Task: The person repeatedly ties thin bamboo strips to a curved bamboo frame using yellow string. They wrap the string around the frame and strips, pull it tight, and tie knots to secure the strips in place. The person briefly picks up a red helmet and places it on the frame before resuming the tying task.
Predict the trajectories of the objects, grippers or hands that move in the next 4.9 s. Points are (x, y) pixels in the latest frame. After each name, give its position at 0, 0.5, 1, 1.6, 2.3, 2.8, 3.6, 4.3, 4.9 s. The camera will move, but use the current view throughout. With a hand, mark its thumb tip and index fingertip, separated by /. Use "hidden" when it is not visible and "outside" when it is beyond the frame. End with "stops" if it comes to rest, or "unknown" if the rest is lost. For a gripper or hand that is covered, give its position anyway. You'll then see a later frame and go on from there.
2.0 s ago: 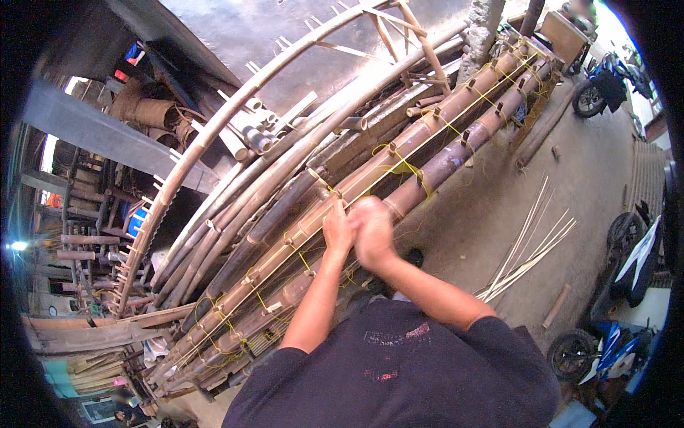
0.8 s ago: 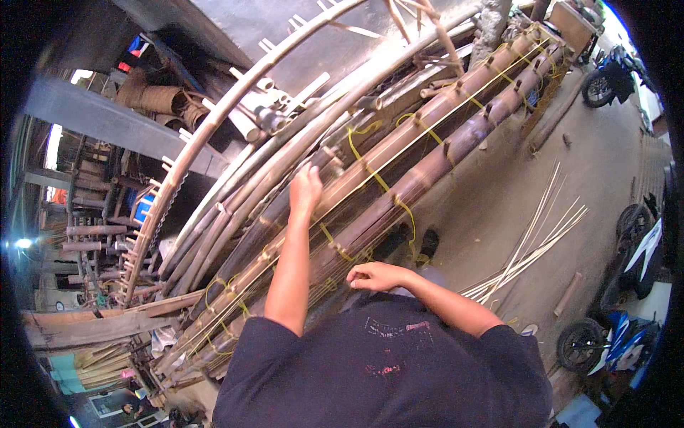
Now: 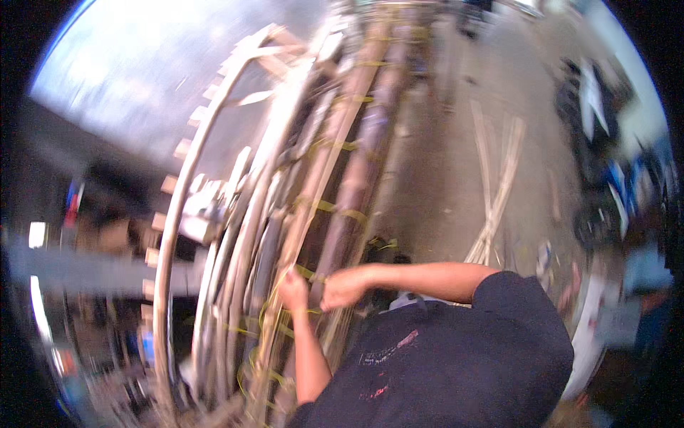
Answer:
yellow string: (307, 276) (330, 244) hidden hidden hidden hidden hidden hidden hidden
left hand: (292, 266)/(293, 271) (285, 188)/(277, 182) (352, 130)/(336, 120) (425, 73)/(414, 61) (553, 123)/(555, 122) (546, 157)/(547, 164) (560, 193)/(558, 189) (594, 195)/(590, 198) (615, 213)/(612, 216)
right hand: (324, 310)/(334, 305) (331, 263)/(344, 274) (465, 256)/(462, 266) (488, 263)/(482, 269) (493, 254)/(485, 259) (506, 264)/(506, 267) (597, 266)/(595, 271) (639, 231)/(638, 243) (639, 211)/(645, 216)

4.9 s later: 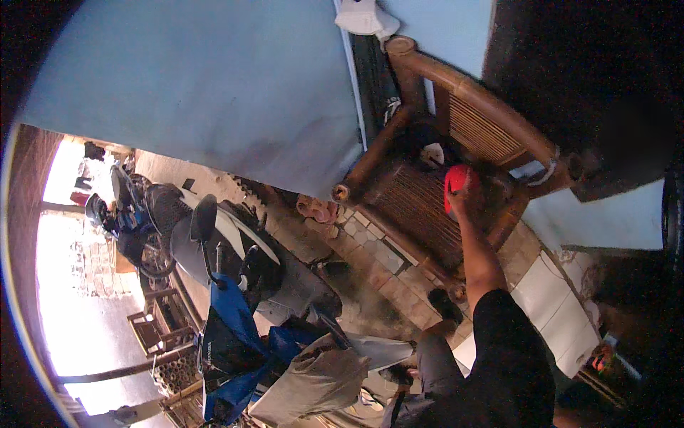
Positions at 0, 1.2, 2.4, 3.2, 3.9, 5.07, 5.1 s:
red rounded helmet-like object: (462, 190) outside outside outside outside outside outside
left hand: (343, 401)/(347, 403) outside outside outside outside outside outside
right hand: (444, 190)/(470, 165) outside outside outside outside outside outside

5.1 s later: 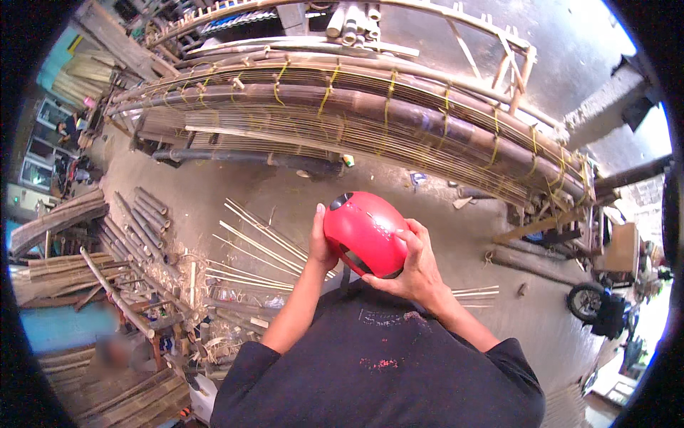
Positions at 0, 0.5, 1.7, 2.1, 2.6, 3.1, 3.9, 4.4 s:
red rounded helmet-like object: (366, 232) (339, 185) (348, 159) (346, 166) (350, 169) (355, 167) (353, 167) (348, 170)
left hand: (317, 207)/(347, 206) (287, 181)/(316, 171) (296, 153)/(328, 148) (296, 161)/(325, 156) (301, 162)/(330, 159) (304, 161)/(334, 157) (302, 161)/(332, 157) (298, 166)/(328, 162)
right hand: (370, 279)/(400, 227) (359, 226)/(366, 162) (363, 198)/(370, 142) (361, 203)/(364, 150) (366, 207)/(375, 148) (371, 207)/(383, 143) (370, 204)/(380, 144) (365, 203)/(372, 143)

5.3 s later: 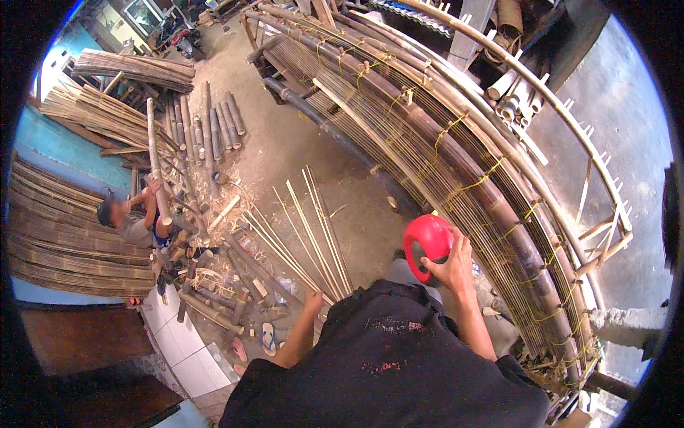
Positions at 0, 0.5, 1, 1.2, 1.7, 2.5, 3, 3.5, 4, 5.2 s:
red rounded helmet-like object: (427, 244) (381, 191) (349, 183) (355, 186) (369, 180) hidden hidden hidden hidden hidden
yellow string: hidden hidden hidden hidden hidden hidden hidden (484, 169) (484, 169) (388, 53)
left hand: (321, 290)/(324, 297) (310, 259)/(313, 265) (344, 246)/(334, 251) (346, 244)/(330, 244) (338, 244)/(322, 237) (339, 241)/(325, 238) (303, 222)/(300, 227) (403, 180)/(402, 181) (473, 192)/(476, 188) (417, 96)/(421, 91)
right hand: (426, 261)/(454, 228) (382, 204)/(397, 173) (349, 196)/(357, 175) (352, 193)/(363, 179) (369, 178)/(382, 172) (357, 199)/(367, 188) (383, 174)/(386, 178) (406, 314)/(400, 321) (436, 267)/(430, 268) (386, 55)/(384, 64)

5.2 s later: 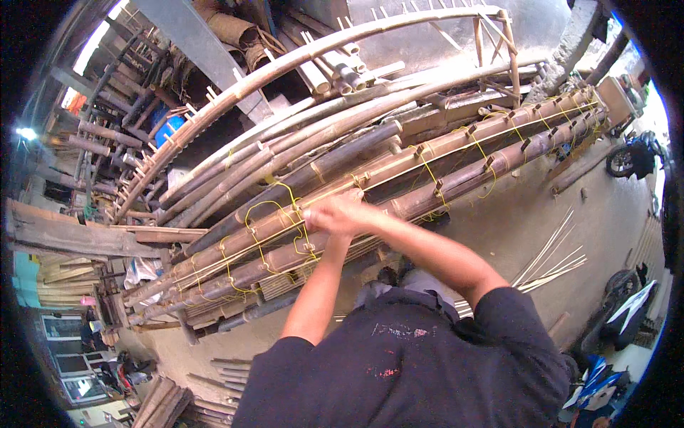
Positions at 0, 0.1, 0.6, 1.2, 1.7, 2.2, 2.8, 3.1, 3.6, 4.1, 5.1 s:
thin bamboo strip: (395, 175) (395, 175) (395, 175) (395, 175) (395, 175) (395, 175) (395, 175) (340, 195) (336, 200) (377, 188) (377, 188)
yellow string: (299, 209) (318, 196) (372, 215) (376, 208) (383, 222) (379, 228) (358, 218) (354, 210) stops
yellow string: (302, 238) (302, 238) (302, 238) (302, 238) (302, 238) (302, 238) (302, 238) (302, 238) (302, 238) (305, 229) (368, 201)
yellow string: (258, 242) (258, 242) (258, 242) (258, 242) (224, 273) (247, 251) (238, 264) (228, 263) (228, 263) (228, 263) (317, 227)
left hand: (363, 194)/(357, 186) (358, 193)/(354, 187) (354, 193)/(354, 195) (303, 177)/(287, 162) (169, 215)/(172, 212) (237, 189)/(246, 181) (181, 258)/(177, 256) (193, 281)/(188, 279) (170, 311)/(172, 308) (291, 223)/(292, 211) (294, 193)/(303, 195)
right hand: (310, 217)/(316, 222) (329, 167)/(344, 159) (364, 257)/(377, 263) (379, 269)/(388, 267) (344, 286)/(354, 287) (335, 297)/(346, 297) (347, 253)/(348, 247) (325, 208)/(328, 199) (323, 209)/(332, 202) (316, 257)/(309, 260) (301, 275)/(314, 282)

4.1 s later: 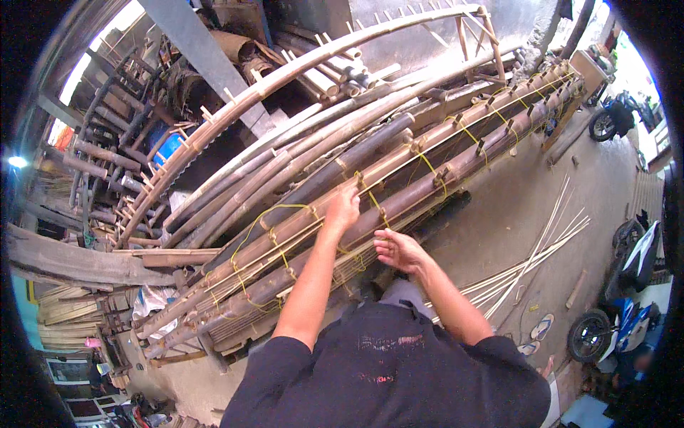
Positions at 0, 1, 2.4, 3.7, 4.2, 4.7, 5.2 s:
yellow string: (375, 201) (435, 167) (435, 167) hidden hidden hidden hidden
yellow string: (314, 214) (368, 211) (377, 209) (377, 209) (377, 209) hidden hidden
yellow string: (283, 257) (283, 257) (334, 234) (283, 235) (290, 248) (324, 273) (250, 268)
left hand: (359, 197)/(356, 187) (366, 163)/(373, 166) (320, 207)/(326, 212) (293, 244)/(295, 245) (273, 202)/(279, 200) (228, 202)/(223, 206) (255, 267)/(253, 263)
right hand: (387, 230)/(378, 235) (376, 249)/(387, 256) (334, 278)/(346, 283) (268, 219)/(282, 219) (295, 302)/(309, 302) (311, 310)/(315, 308) (283, 261)/(275, 260)

